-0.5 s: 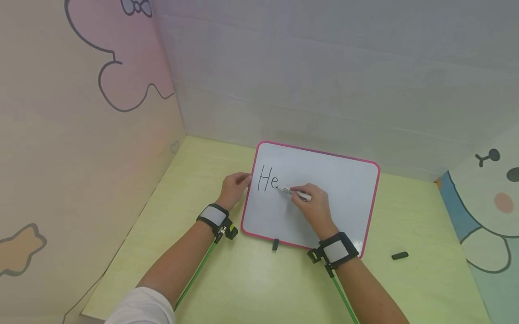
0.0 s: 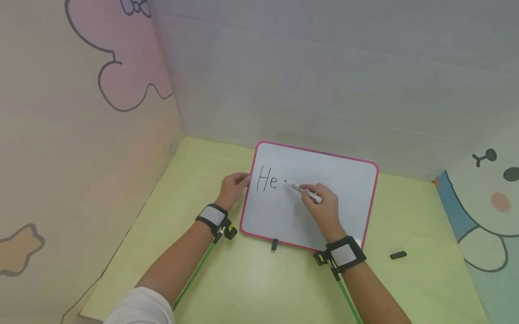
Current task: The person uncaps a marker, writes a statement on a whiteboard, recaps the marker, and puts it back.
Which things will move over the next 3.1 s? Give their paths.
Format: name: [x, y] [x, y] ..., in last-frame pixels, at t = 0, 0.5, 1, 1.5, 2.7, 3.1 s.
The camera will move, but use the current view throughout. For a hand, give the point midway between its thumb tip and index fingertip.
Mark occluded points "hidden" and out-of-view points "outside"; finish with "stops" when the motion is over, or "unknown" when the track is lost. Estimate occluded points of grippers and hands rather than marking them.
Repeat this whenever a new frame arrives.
right hand: [301, 190] [295, 186] [295, 182] [295, 182] [293, 195] [293, 198]

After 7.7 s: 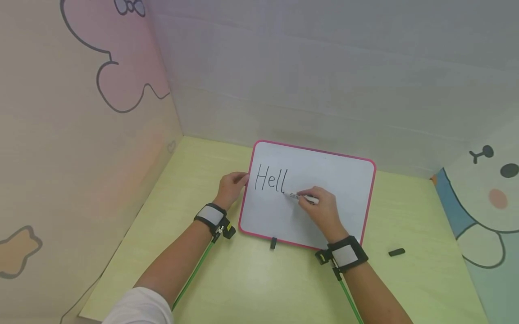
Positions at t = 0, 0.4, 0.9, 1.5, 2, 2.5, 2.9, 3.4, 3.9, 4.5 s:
white marker pen: [302, 197] [304, 196] [312, 192] [312, 192] [310, 191] [308, 193] [307, 194] [309, 197] [312, 197] [313, 195]
right hand: [298, 197] [300, 196] [309, 191] [308, 190] [306, 189] [303, 191] [303, 194] [305, 196] [308, 196] [309, 194]

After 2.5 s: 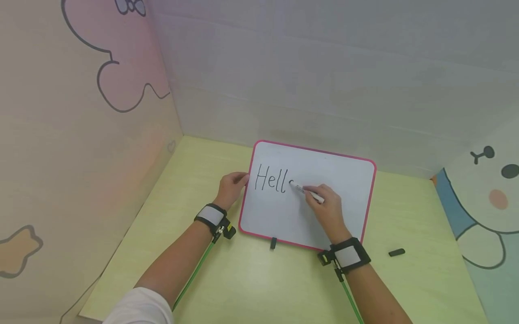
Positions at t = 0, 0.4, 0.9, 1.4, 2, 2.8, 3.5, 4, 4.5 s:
white marker pen: [308, 193] [307, 194] [309, 197] [312, 197] [313, 195] [312, 192] [324, 193] [333, 201] [328, 198]
right hand: [304, 191] [303, 194] [305, 196] [308, 196] [309, 194] [308, 189] [321, 191] [330, 200] [324, 197]

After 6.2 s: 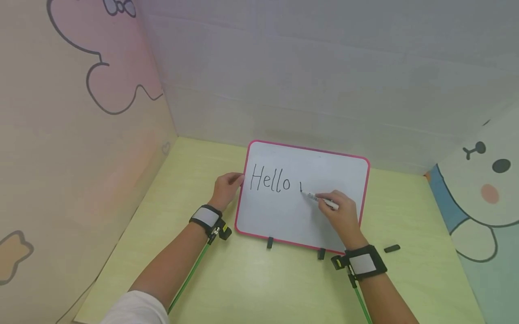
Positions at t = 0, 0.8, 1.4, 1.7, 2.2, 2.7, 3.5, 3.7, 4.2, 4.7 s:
white marker pen: [321, 200] [322, 196] [324, 193] [323, 194] [326, 198] [326, 200] [328, 195] [329, 194] [330, 193] [337, 198]
right hand: [317, 199] [319, 196] [319, 192] [320, 193] [321, 197] [321, 198] [325, 194] [325, 192] [326, 191] [334, 196]

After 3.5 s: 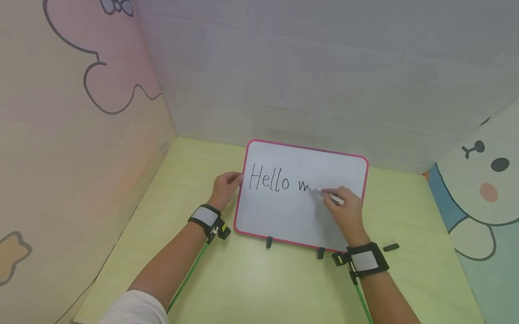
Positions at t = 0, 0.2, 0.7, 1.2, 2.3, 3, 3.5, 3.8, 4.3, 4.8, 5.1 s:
white marker pen: [327, 194] [328, 193] [329, 192] [336, 197] [333, 196] [331, 197] [331, 201] [333, 201] [335, 201] [335, 196] [334, 196]

